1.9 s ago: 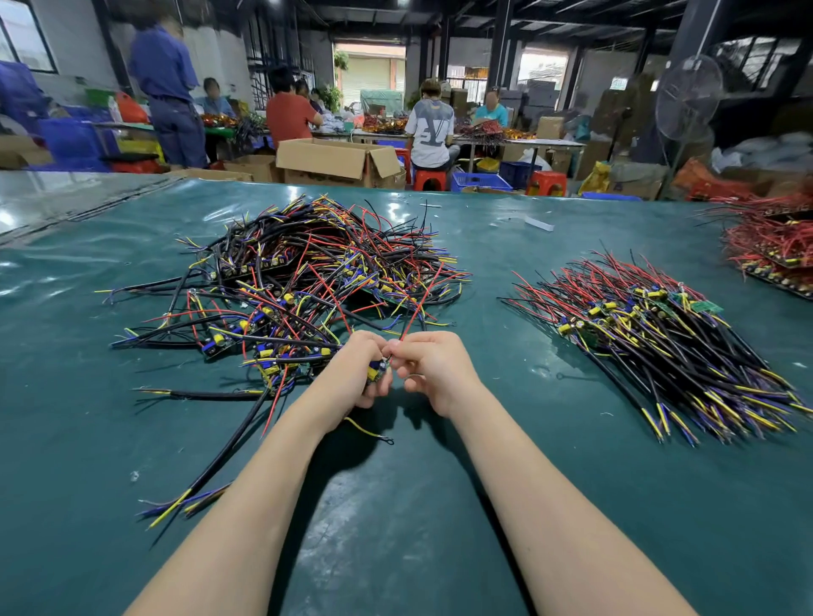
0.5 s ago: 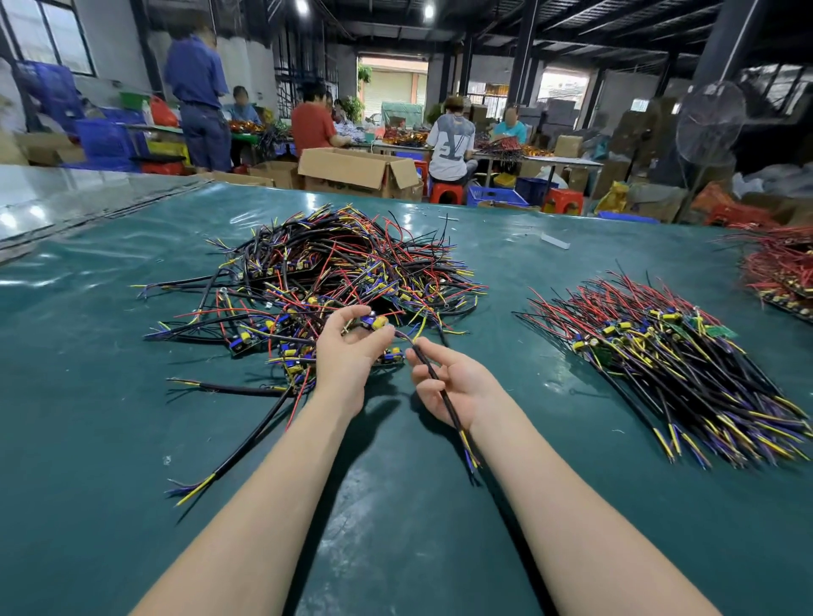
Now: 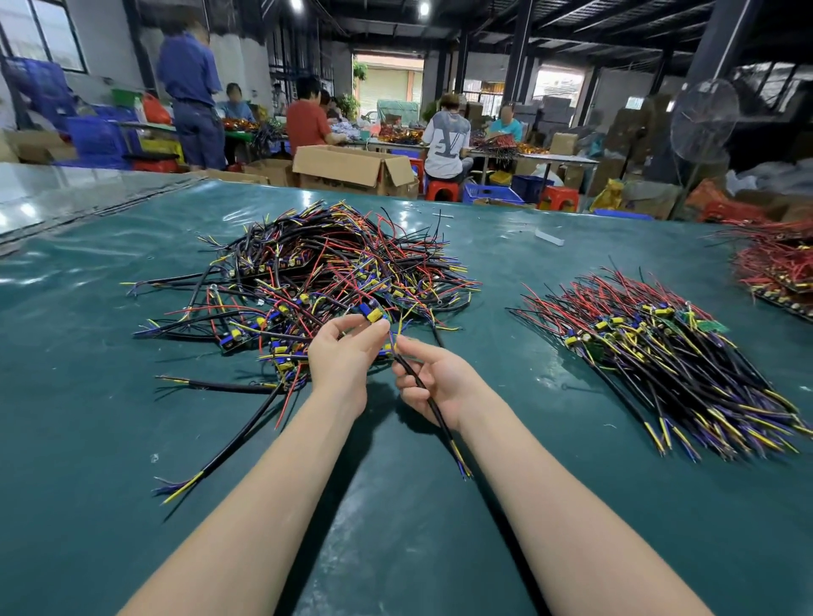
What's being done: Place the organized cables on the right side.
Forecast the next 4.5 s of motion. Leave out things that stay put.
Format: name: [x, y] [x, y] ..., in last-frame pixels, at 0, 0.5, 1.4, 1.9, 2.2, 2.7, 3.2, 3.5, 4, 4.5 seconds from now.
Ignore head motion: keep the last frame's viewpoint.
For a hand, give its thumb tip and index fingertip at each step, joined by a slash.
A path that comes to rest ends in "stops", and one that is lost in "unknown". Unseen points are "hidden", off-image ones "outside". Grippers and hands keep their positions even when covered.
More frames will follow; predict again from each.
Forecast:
small circuit board with black cable and red lead: [375, 315] [399, 310] [427, 353] [434, 338] [434, 333] [437, 337] [425, 335] [433, 334] [433, 327] [419, 317]
left hand: [384, 323]/[365, 317] [398, 337]/[397, 300] [411, 362]/[422, 364] [414, 341]/[424, 355] [414, 343]/[421, 362] [419, 347]/[420, 357] [408, 351]/[414, 354] [417, 355]/[421, 356] [418, 351]/[424, 359] [411, 343]/[418, 352]
right hand: [391, 343]/[394, 353] [406, 338]/[410, 340] [416, 339]/[419, 340] [429, 328]/[429, 319] [418, 340]/[426, 324] [430, 332]/[436, 326] [415, 342]/[419, 325] [415, 344]/[424, 320] [417, 335]/[418, 313] [406, 333]/[401, 344]

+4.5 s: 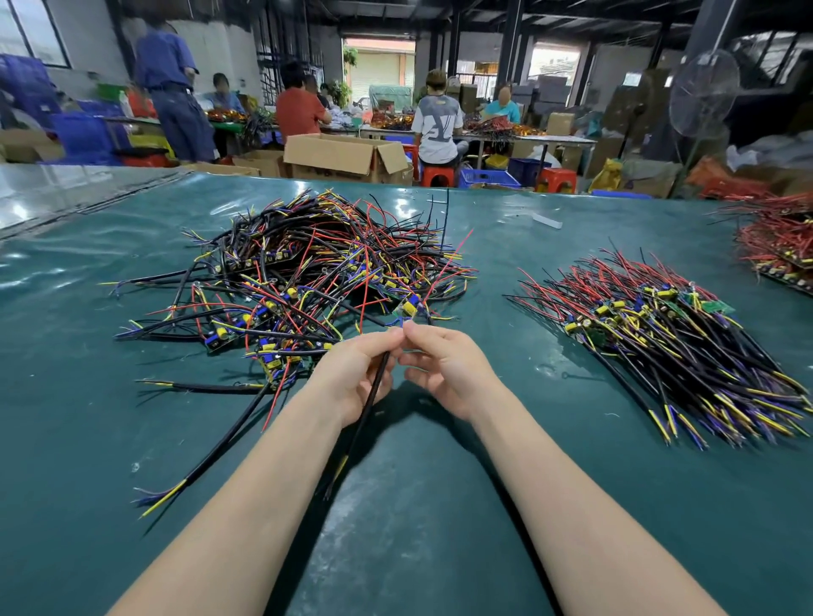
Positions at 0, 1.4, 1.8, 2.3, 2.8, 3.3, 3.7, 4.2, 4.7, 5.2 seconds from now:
small circuit board with black cable and red lead: [410, 307] [449, 317] [464, 304] [506, 300] [520, 305] [520, 303] [449, 305] [446, 297] [373, 308] [368, 317]
left hand: [403, 335]/[410, 345] [405, 347]/[412, 368] [408, 352]/[411, 365] [400, 359]/[398, 371] [411, 373]/[416, 384] [419, 423]/[427, 426] [431, 358]/[437, 366] [416, 340]/[420, 348] [375, 316]/[376, 319] [371, 319]/[359, 317]
right hand: [397, 325]/[392, 337] [422, 322]/[430, 336] [443, 310]/[452, 324] [482, 299]/[491, 315] [497, 303]/[500, 317] [498, 302]/[500, 318] [429, 316]/[446, 329] [424, 313]/[425, 327] [397, 342]/[397, 351] [387, 352]/[393, 356]

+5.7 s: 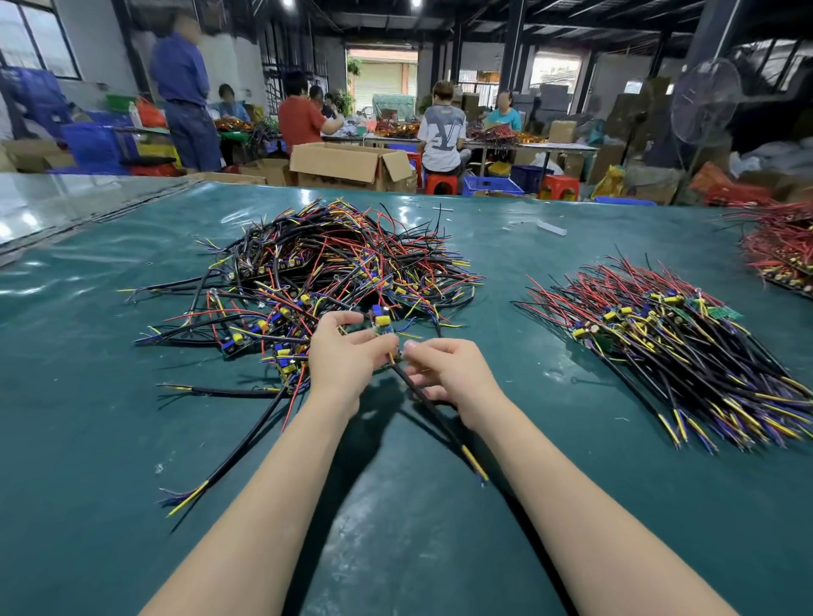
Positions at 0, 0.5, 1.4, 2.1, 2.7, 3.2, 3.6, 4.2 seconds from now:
small circuit board with black cable and red lead: [382, 319] [430, 352] [429, 346] [425, 340] [426, 340] [417, 340] [409, 351] [408, 336]
left hand: [395, 339]/[369, 320] [426, 380]/[422, 361] [404, 366]/[409, 371] [411, 350]/[416, 370] [413, 348]/[425, 367] [404, 356]/[401, 368] [394, 366]/[398, 369] [400, 347]/[399, 358]
right hand: [400, 345]/[403, 357] [420, 327]/[418, 346] [413, 355]/[422, 341] [431, 327]/[417, 329] [458, 323]/[459, 329] [486, 317]/[485, 316] [514, 318]/[511, 321] [421, 329]/[428, 336]

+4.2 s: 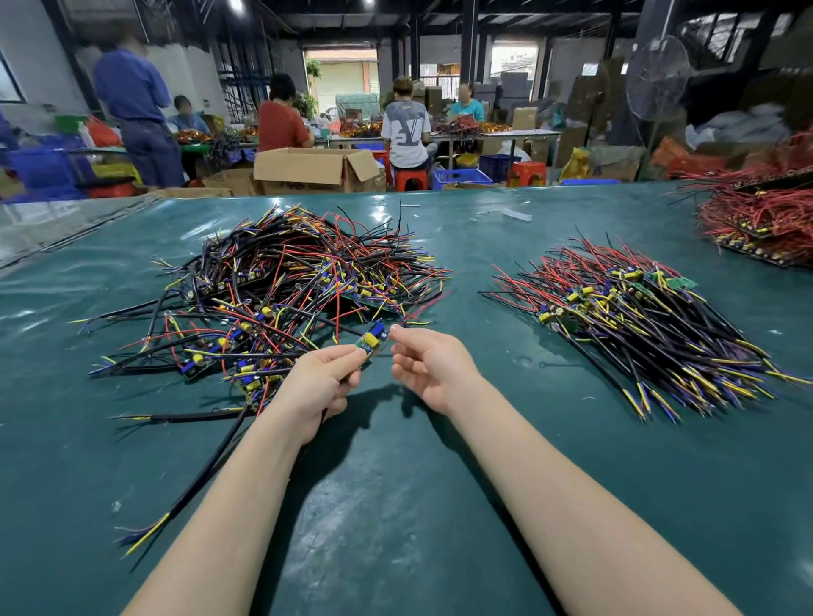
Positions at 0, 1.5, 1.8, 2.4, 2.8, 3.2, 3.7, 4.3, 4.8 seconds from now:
small circuit board with black cable and red lead: [371, 338] [397, 339] [399, 336] [402, 330] [403, 328] [394, 331] [397, 321] [404, 319] [403, 312]
left hand: [365, 350]/[363, 361] [383, 353]/[388, 363] [385, 346]/[396, 366] [378, 345]/[387, 377] [387, 346]/[392, 364] [384, 352]/[386, 360] [387, 349]/[398, 351] [393, 347]/[402, 362] [389, 338]/[405, 356]
right hand: [384, 329]/[390, 336] [386, 325]/[387, 337] [397, 319]/[386, 333] [379, 340]/[384, 335] [379, 337]/[387, 336] [372, 344]/[388, 344] [383, 326]/[391, 332] [388, 328]/[386, 343] [390, 323]/[395, 337]

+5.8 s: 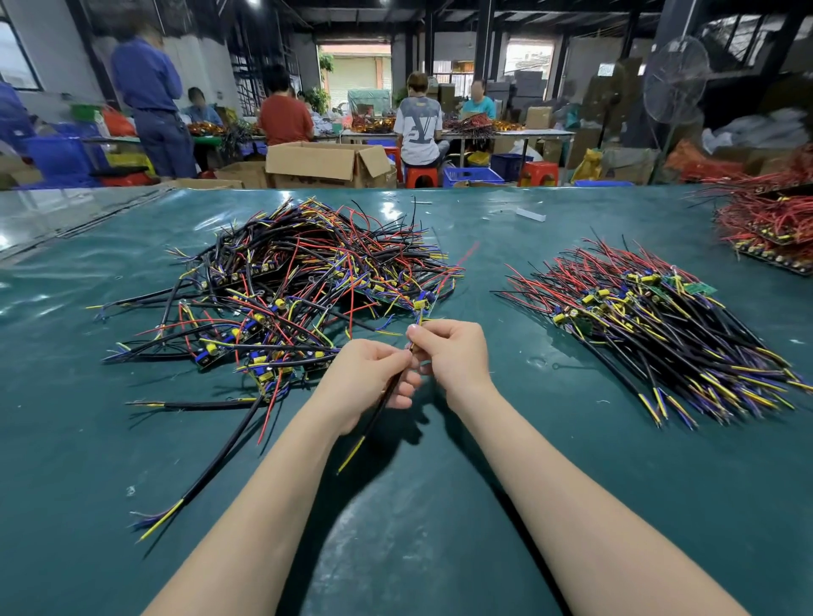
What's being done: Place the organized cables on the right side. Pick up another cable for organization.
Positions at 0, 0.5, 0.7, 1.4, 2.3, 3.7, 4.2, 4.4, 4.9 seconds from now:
small circuit board with black cable and red lead: [420, 302] [466, 284] [482, 285] [465, 291] [373, 356] [392, 360] [559, 219] [608, 297] [606, 296]
left hand: [409, 350]/[420, 367] [404, 335]/[421, 353] [418, 350]/[424, 380] [475, 445]/[473, 469] [271, 301]/[272, 309] [234, 312]/[252, 317] [262, 305]/[281, 304] [289, 308]/[304, 308] [333, 355]/[323, 324]
right hand: [408, 326]/[410, 347] [440, 301]/[437, 312] [457, 300]/[456, 311] [449, 309]/[445, 315] [404, 359]/[411, 369] [419, 361]/[420, 370] [585, 232]/[585, 248] [634, 303]/[629, 298] [426, 329]/[439, 312]

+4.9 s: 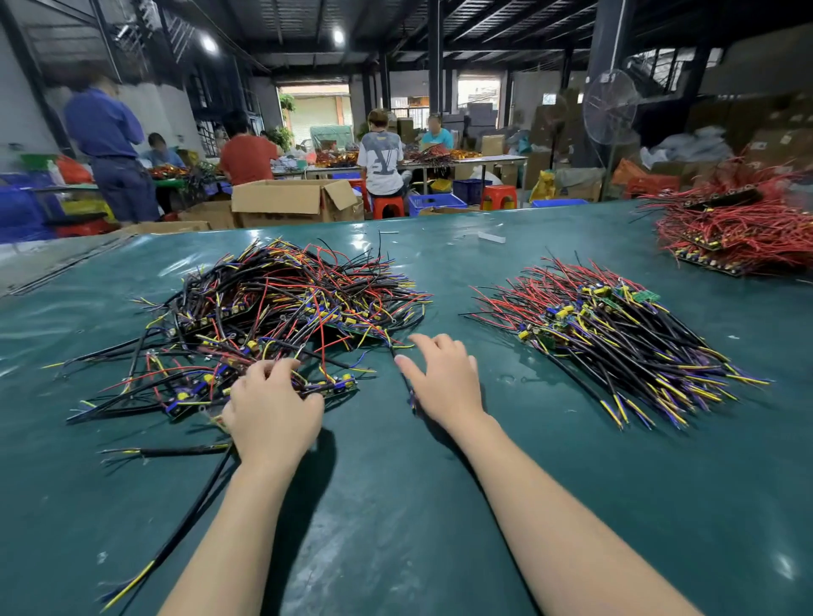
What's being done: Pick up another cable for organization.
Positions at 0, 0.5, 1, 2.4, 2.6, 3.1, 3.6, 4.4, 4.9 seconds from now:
small circuit board with black cable and red lead: [347, 381] [347, 381] [383, 380] [419, 338] [398, 342] [368, 373] [388, 371] [376, 389] [373, 403]
strip of joined circuit boards with cables: [305, 389] [297, 396] [332, 395] [284, 410] stops
left hand: [308, 393]/[296, 362] [301, 398]/[304, 375] [368, 389]/[354, 352] [335, 361]/[331, 349] [369, 369]/[382, 366] [377, 371]/[363, 369] [373, 385]/[361, 382] [382, 393]/[392, 383] [368, 405]/[378, 391]
right hand: [397, 357]/[409, 340] [445, 364]/[438, 363] [389, 376]/[395, 369] [419, 336]/[428, 335] [391, 360]/[405, 345] [369, 369]/[374, 363] [390, 355]/[399, 349] [376, 376]/[381, 368] [382, 374]/[383, 373]

